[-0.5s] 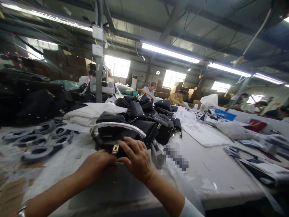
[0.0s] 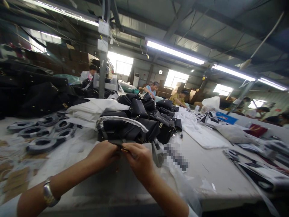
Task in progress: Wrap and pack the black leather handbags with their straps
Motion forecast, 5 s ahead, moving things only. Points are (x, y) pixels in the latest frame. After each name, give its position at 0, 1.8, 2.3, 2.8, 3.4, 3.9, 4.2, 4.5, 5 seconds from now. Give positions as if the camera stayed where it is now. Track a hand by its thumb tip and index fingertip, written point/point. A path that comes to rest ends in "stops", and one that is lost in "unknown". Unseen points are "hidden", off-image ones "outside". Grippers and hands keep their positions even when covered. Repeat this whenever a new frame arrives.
black leather handbag with gold clasp and protective sheet: (116, 151) hidden (125, 143) (119, 145) (120, 149) (120, 144) stops

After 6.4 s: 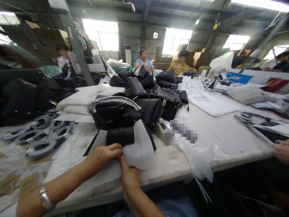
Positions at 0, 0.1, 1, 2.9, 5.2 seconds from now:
black leather handbag with gold clasp and protective sheet: (120, 137) (120, 138) (120, 143) (118, 171) (112, 157)
left hand: (116, 153)/(123, 154) (116, 153)/(121, 155) (89, 154)/(81, 141) (86, 209)/(105, 174) unknown

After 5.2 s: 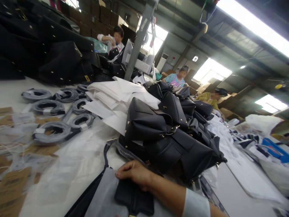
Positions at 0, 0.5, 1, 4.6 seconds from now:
black leather handbag with gold clasp and protective sheet: (124, 198) (121, 204) outside (122, 212)
right hand: (111, 176)/(114, 178) (108, 199)/(114, 187) outside/(131, 187) (92, 50)/(96, 57)

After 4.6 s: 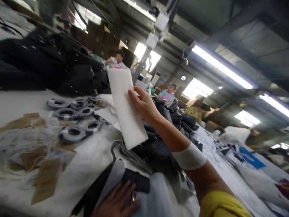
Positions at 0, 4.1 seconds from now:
right hand: (129, 92)/(126, 91) (205, 141)/(207, 142)

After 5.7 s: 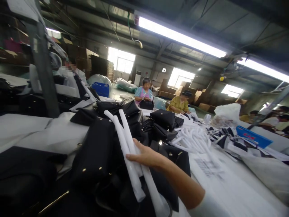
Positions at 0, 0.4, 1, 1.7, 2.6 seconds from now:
long white foam strip: (126, 154) (122, 144) hidden hidden hidden
right hand: (126, 159)/(133, 138) (123, 152)/(129, 148) unknown

